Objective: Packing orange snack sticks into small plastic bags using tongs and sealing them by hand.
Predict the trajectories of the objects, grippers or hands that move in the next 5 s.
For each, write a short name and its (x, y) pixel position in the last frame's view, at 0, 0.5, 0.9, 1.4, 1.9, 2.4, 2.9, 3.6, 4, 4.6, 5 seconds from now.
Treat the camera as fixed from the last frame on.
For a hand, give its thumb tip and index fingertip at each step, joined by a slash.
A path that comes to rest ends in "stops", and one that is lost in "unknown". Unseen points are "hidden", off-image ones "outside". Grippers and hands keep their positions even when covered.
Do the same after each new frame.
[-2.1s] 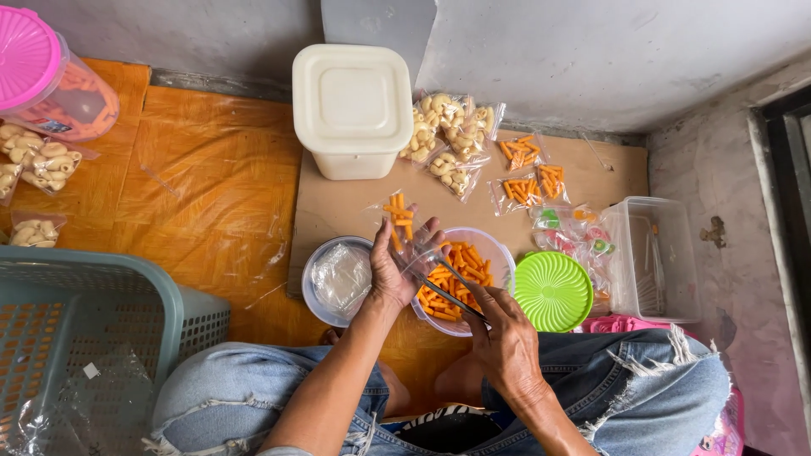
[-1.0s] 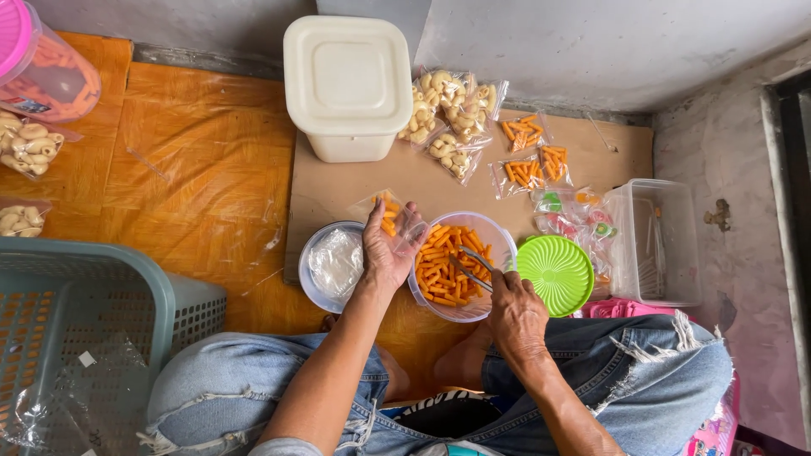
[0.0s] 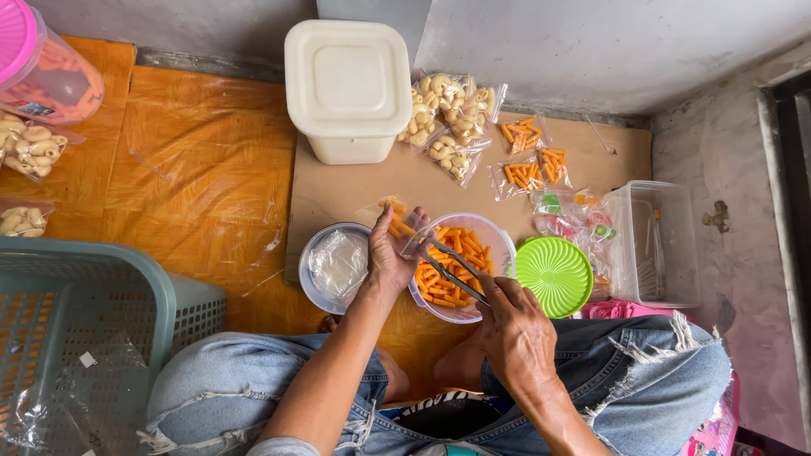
metal tongs: (457, 272) (484, 275) (483, 271) (482, 306) (459, 274) (477, 272) (473, 257) (463, 281) (461, 273) (498, 282) (492, 276)
small clear bag of orange snack sticks: (403, 225) (389, 219) (394, 221) (393, 222) (402, 221) (388, 218) (392, 220) (398, 225) (406, 225) (394, 223) (393, 221)
left hand: (389, 203)/(402, 206) (392, 208)/(407, 206) (395, 208)/(397, 211) (386, 207)/(408, 211) (399, 209)/(412, 208) (388, 204)/(402, 204) (393, 207)/(395, 207) (394, 207)/(403, 211) (405, 209)/(414, 212) (394, 208)/(401, 210) (396, 206)/(397, 209)
right hand: (480, 304)/(482, 275) (506, 307)/(510, 278) (502, 300)/(500, 275) (514, 343)/(509, 302) (479, 307)/(484, 271) (506, 306)/(507, 273) (498, 285)/(490, 261) (506, 312)/(502, 288) (489, 306)/(487, 277) (527, 303)/(522, 290) (505, 304)/(510, 284)

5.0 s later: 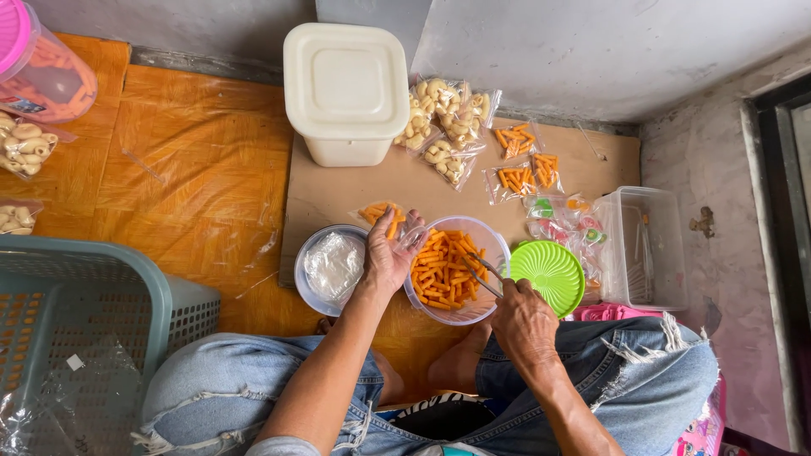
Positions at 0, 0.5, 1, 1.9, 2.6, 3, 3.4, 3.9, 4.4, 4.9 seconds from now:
metal tongs: (487, 276) (484, 295) (467, 275) (477, 279) (451, 264) (463, 273) (464, 279) (454, 259) (453, 257) (460, 268)
left hand: (393, 207)/(394, 210) (393, 208)/(400, 210) (399, 212)/(410, 209) (395, 211)/(401, 210) (403, 211)/(411, 209) (398, 210)/(398, 210) (399, 210)/(399, 210) (413, 216)/(416, 214) (409, 212)/(417, 211) (404, 212)/(405, 210)
right hand: (500, 304)/(505, 284) (507, 334)/(512, 302) (491, 309)/(498, 277) (514, 305)/(498, 281) (486, 308)/(490, 269) (487, 299)/(479, 278) (489, 309)/(483, 285) (494, 289)/(481, 262) (483, 287)/(480, 264) (486, 296)/(478, 273)

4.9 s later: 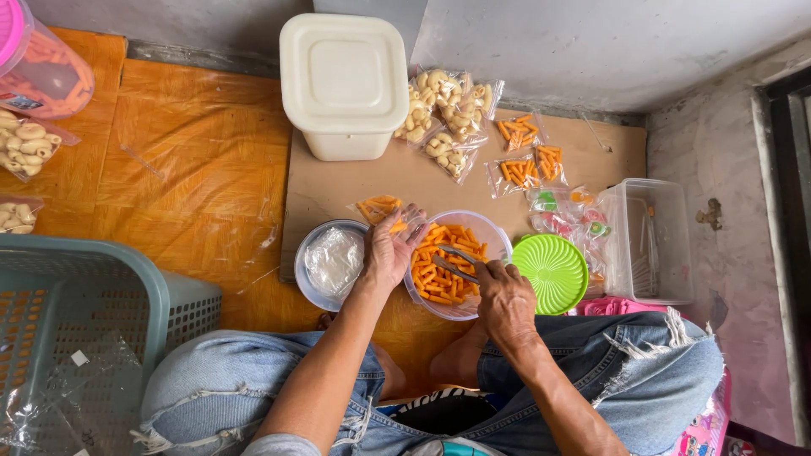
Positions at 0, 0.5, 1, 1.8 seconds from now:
metal tongs: (460, 263) (471, 267) (466, 267) (483, 265)
right hand: (486, 292)/(478, 268) (503, 296)/(493, 274) (495, 297)/(486, 275) (494, 294)/(508, 264)

